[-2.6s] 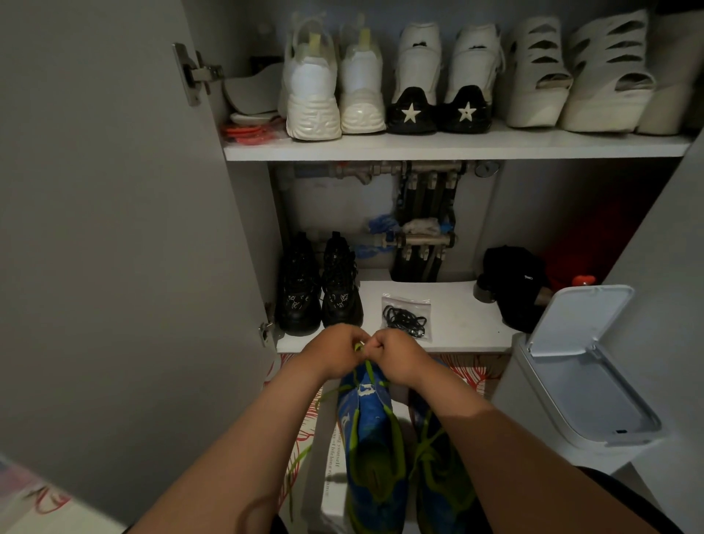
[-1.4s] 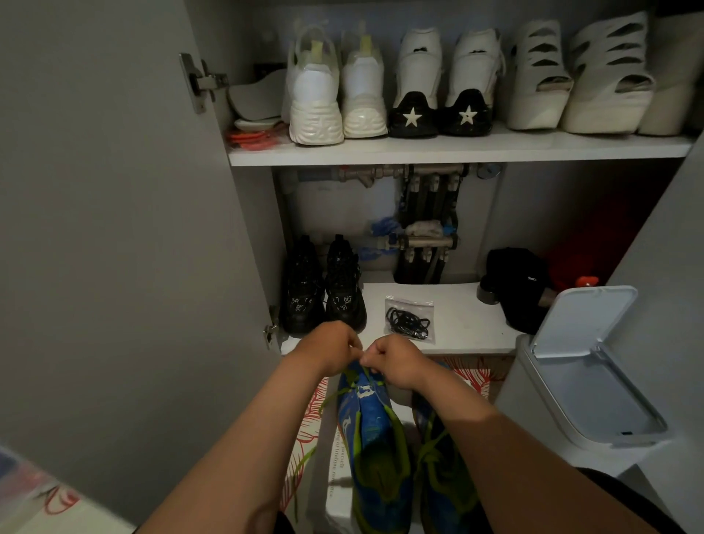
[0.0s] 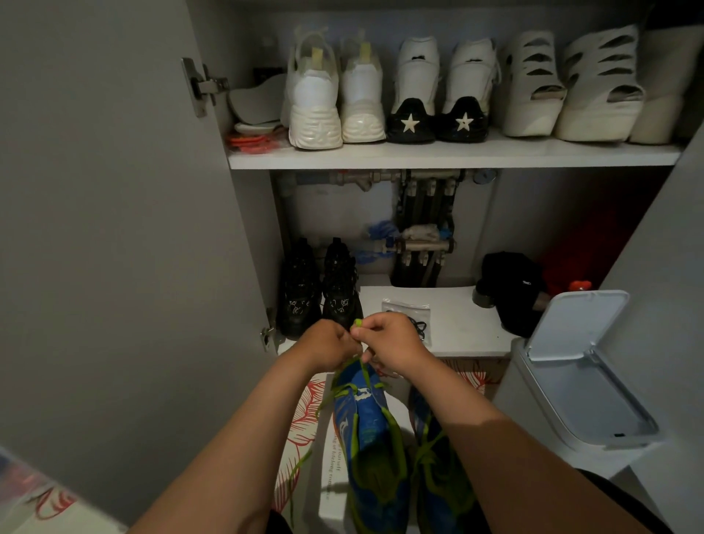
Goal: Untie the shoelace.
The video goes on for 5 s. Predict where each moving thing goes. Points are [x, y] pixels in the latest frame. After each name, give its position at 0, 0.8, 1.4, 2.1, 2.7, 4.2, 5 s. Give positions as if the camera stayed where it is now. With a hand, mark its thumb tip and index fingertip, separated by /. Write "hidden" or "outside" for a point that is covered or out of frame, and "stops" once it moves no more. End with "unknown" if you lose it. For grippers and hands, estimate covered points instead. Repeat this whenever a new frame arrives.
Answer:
lime green shoelace: [361, 352] [350, 366] [349, 374] [339, 388] [358, 369] [353, 322] [368, 322]
left hand: [357, 350]/[349, 357] [349, 324]/[347, 335] [344, 349]/[339, 358] [317, 351]/[315, 346] [347, 378]/[360, 369] [351, 301]/[358, 318] [361, 330]/[367, 342]
right hand: [352, 329]/[353, 335] [374, 383]/[369, 386] [361, 394]/[359, 388] [366, 391]/[365, 385] [373, 380]/[367, 368] [375, 363]/[370, 371] [375, 301]/[362, 308]

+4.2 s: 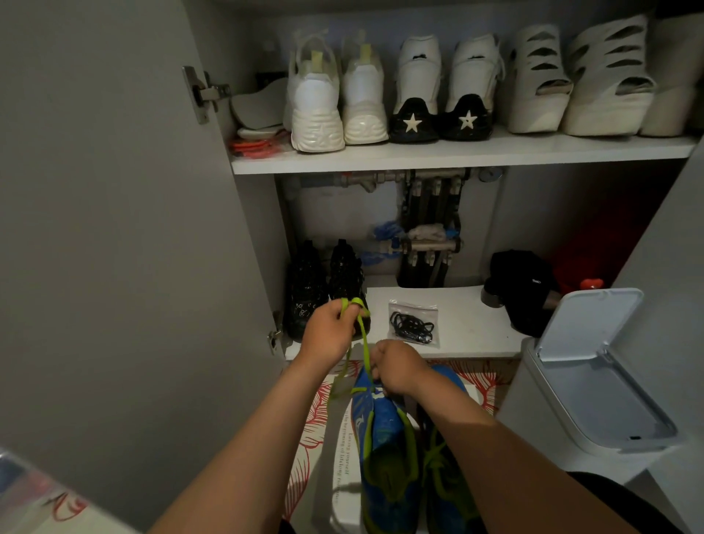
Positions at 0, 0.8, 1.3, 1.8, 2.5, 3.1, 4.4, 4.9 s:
lime green shoelace: [359, 325] [374, 324] [365, 326] [367, 325] [373, 331] [360, 304] [443, 430] [455, 375]
blue and green sneaker: [387, 451] [386, 446] [386, 446] [387, 449] [390, 444] [390, 454] [394, 470] [398, 406]
left hand: [356, 303]/[364, 321] [367, 332]/[373, 345] [356, 309]/[372, 320] [353, 297]/[372, 308] [358, 310]/[370, 328] [339, 261]/[346, 280] [427, 406]/[413, 413] [465, 402]/[465, 366]
right hand: [382, 365]/[377, 374] [381, 303]/[368, 311] [382, 343]/[376, 354] [380, 376]/[371, 380] [401, 371]/[399, 367] [375, 350]/[373, 365] [465, 447]/[451, 415] [463, 377]/[451, 375]

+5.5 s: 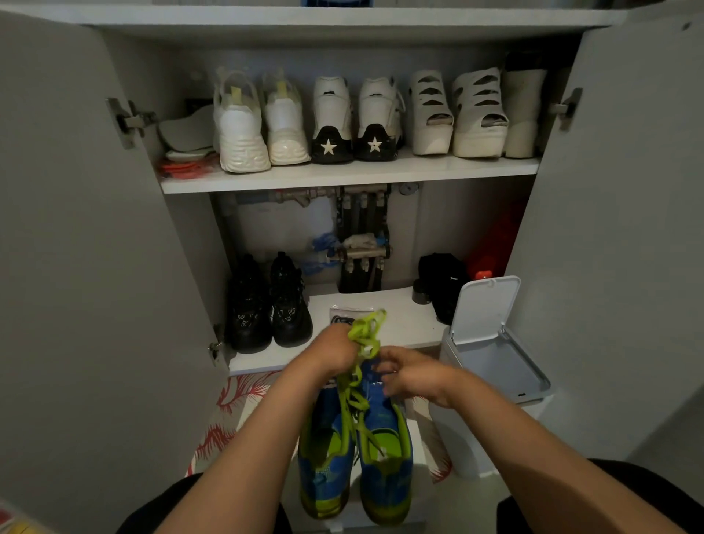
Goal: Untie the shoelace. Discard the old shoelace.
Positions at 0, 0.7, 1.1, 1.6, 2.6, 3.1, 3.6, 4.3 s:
lime green shoelace: [365, 336] [408, 333] [457, 333] [499, 335] hidden hidden hidden hidden
black shoelace: [342, 320] [342, 320] [342, 320] [342, 320] [363, 329] [351, 333] [349, 325] [334, 340]
small clear plastic bag: [347, 316] [347, 316] [347, 316] [347, 316] [356, 321] [352, 327] [349, 322] [335, 335]
left hand: [358, 349]/[367, 353] [387, 340]/[401, 335] [453, 341]/[447, 306] [477, 339]/[482, 333] [360, 329]/[362, 322] [345, 336]/[344, 323] [335, 315]/[337, 309] [300, 325]/[318, 316]
right hand: [378, 392]/[366, 357] [424, 327]/[410, 327] [456, 331]/[452, 317] [507, 340]/[499, 325] [387, 338]/[376, 333] [359, 344]/[361, 325] [367, 317]/[364, 316] [360, 322]/[356, 321]

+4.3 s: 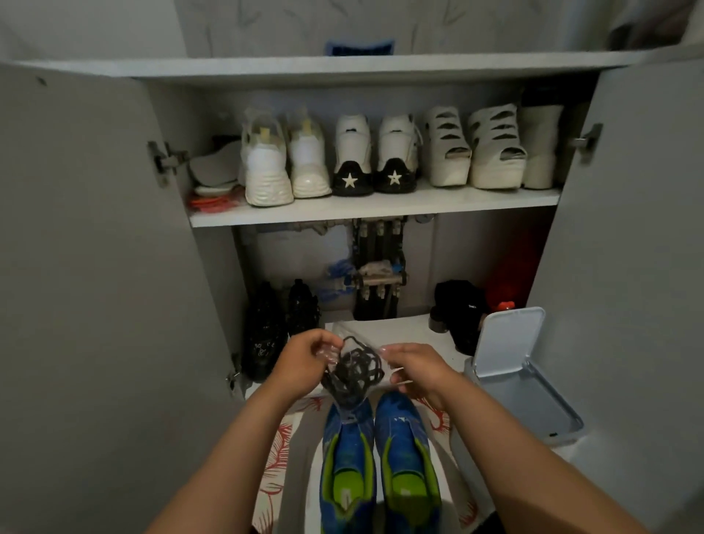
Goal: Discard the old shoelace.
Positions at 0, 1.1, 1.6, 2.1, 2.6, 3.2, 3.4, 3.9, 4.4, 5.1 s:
black shoelace: [354, 372] [353, 440] [356, 429] [359, 434] [348, 407] [350, 388] [361, 397] [379, 391] [383, 463] [400, 462]
small clear plastic bag: [354, 367] [360, 411] [364, 405] [364, 415] [362, 385] [362, 380] [365, 388] [342, 384] [343, 398] [409, 359]
left hand: [321, 358]/[340, 349] [375, 396]/[365, 404] [334, 383]/[334, 397] [346, 401]/[338, 415] [309, 392]/[315, 373] [333, 364]/[334, 368] [349, 375]/[353, 376] [301, 367]/[308, 367] [328, 367]/[337, 361] [407, 370]/[400, 351]
right hand: [382, 355]/[378, 354] [366, 418]/[367, 419] [387, 399]/[390, 405] [381, 408]/[378, 385] [369, 390]/[362, 361] [367, 403]/[370, 380] [354, 417]/[360, 406] [374, 399]/[378, 396] [386, 464]/[392, 450] [433, 369]/[434, 351]

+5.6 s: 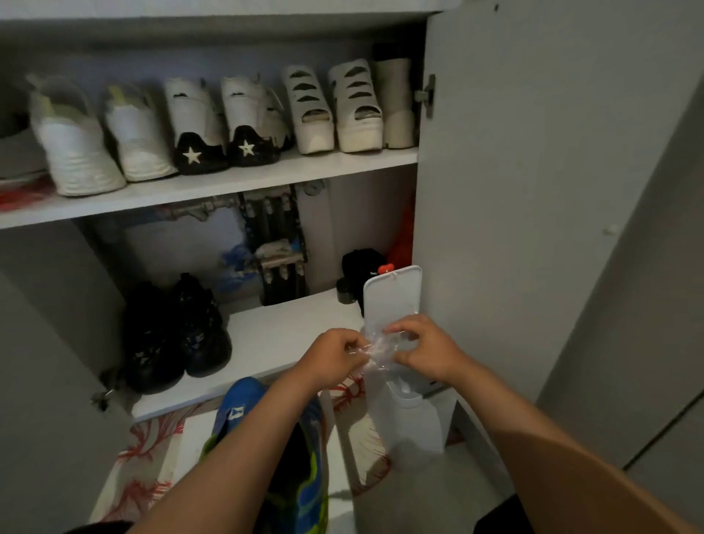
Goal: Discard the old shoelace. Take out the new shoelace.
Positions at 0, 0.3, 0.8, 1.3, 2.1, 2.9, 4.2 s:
black shoelace: [273, 449] [273, 449] [273, 449] [273, 449] [257, 452] [263, 446] [258, 438]
small clear plastic bag: [382, 348] [413, 350] hidden hidden hidden hidden hidden
left hand: [366, 357]/[372, 357] [397, 353]/[396, 332] [369, 359]/[371, 347] [252, 397]/[260, 379] [248, 409]/[235, 423] [229, 408]/[224, 420] [130, 352]/[136, 357]
right hand: [387, 357]/[381, 334] [442, 347]/[431, 342] [385, 359]/[382, 348] [291, 428]/[267, 401] [258, 373]/[237, 369] [257, 360]/[254, 374] [247, 386]/[255, 398]

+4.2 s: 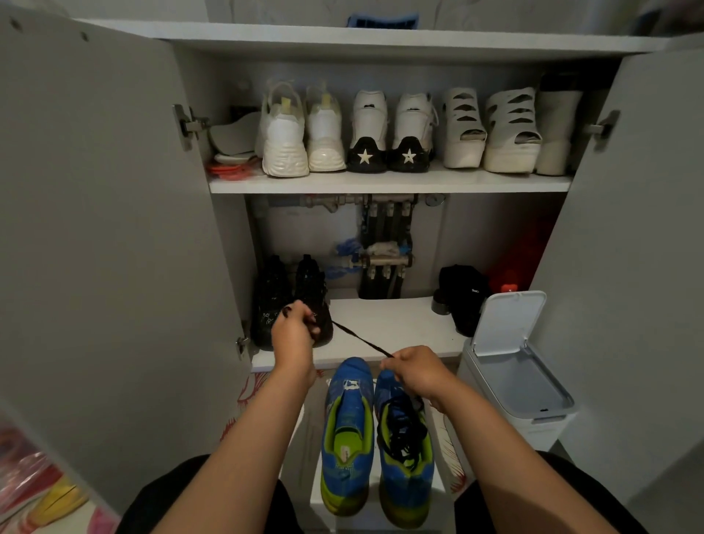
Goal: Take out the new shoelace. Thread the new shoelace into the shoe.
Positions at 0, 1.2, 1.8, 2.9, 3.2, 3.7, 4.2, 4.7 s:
black shoelace: [396, 407] [396, 404] [386, 390] [389, 395] [388, 407] [385, 392] [389, 397] [397, 388]
left hand: [301, 308]/[310, 313] [407, 396]/[398, 395] [348, 317]/[350, 327] [339, 344]/[344, 348] [348, 363]/[346, 368] [369, 360]/[372, 364] [365, 362]/[371, 368] [389, 368]/[391, 343]
right hand: [381, 361]/[386, 374] [380, 320]/[374, 321] [371, 341]/[355, 357] [389, 350]/[380, 355] [386, 382]/[382, 363] [387, 422]/[392, 423] [417, 430]/[403, 432] [399, 368]/[407, 381]

